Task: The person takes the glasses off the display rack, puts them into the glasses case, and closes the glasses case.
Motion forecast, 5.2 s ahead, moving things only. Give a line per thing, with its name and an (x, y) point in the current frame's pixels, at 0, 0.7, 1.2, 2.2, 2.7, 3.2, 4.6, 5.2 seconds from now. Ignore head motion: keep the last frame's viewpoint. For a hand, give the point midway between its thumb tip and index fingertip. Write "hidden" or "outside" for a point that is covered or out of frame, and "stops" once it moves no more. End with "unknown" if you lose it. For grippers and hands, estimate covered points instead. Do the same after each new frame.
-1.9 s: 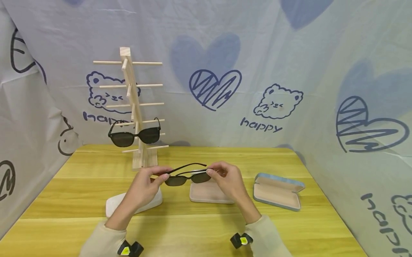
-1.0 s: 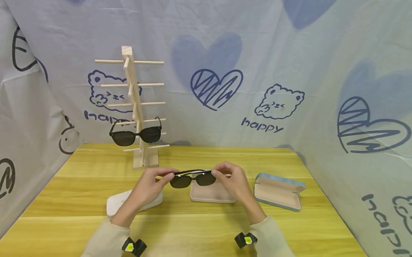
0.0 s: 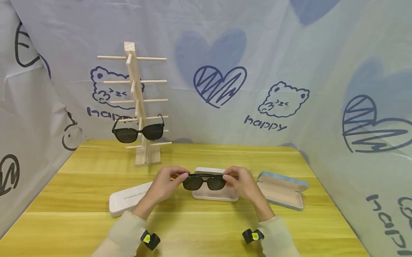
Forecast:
black sunglasses: (205, 182) (211, 185) (214, 187) stops
left hand: (189, 172) (194, 176) (196, 177) (197, 181) (197, 181) (196, 181) (200, 169) (199, 171)
right hand: (221, 173) (228, 177) (231, 180) (232, 182) (232, 181) (232, 181) (233, 169) (231, 172)

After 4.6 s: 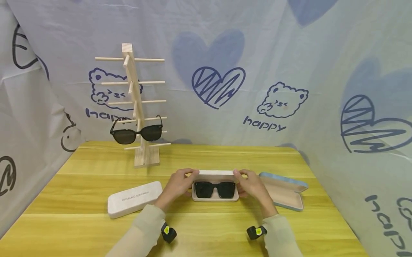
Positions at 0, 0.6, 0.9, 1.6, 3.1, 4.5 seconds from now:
left hand: (198, 170) (198, 172) (198, 173) (198, 178) (197, 185) (139, 160)
right hand: (232, 170) (230, 172) (231, 176) (232, 180) (233, 186) (204, 146)

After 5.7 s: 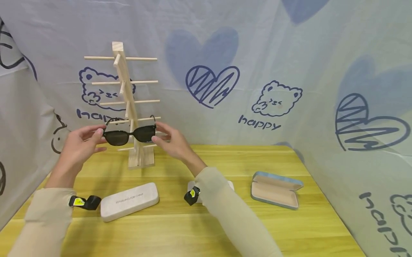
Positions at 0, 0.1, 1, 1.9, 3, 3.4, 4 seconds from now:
black sunglasses: (130, 135) (130, 135) (137, 132) (166, 151) (190, 173) stops
left hand: (108, 127) (109, 128) (113, 128) (143, 144) (167, 160) stops
right hand: (155, 130) (155, 130) (164, 124) (189, 137) (209, 159) (209, 161) (206, 166)

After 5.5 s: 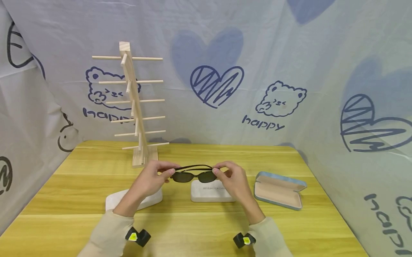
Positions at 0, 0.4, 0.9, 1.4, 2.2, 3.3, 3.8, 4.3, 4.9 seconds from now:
black sunglasses: (194, 175) (196, 176) (204, 178) (208, 177) (233, 178) (272, 192) (278, 192) stops
left hand: (178, 167) (178, 167) (184, 168) (187, 168) (211, 170) (247, 181) (254, 183) (256, 182) (255, 186)
right hand: (211, 167) (213, 167) (219, 167) (224, 166) (248, 165) (286, 185) (293, 187) (295, 188) (293, 191)

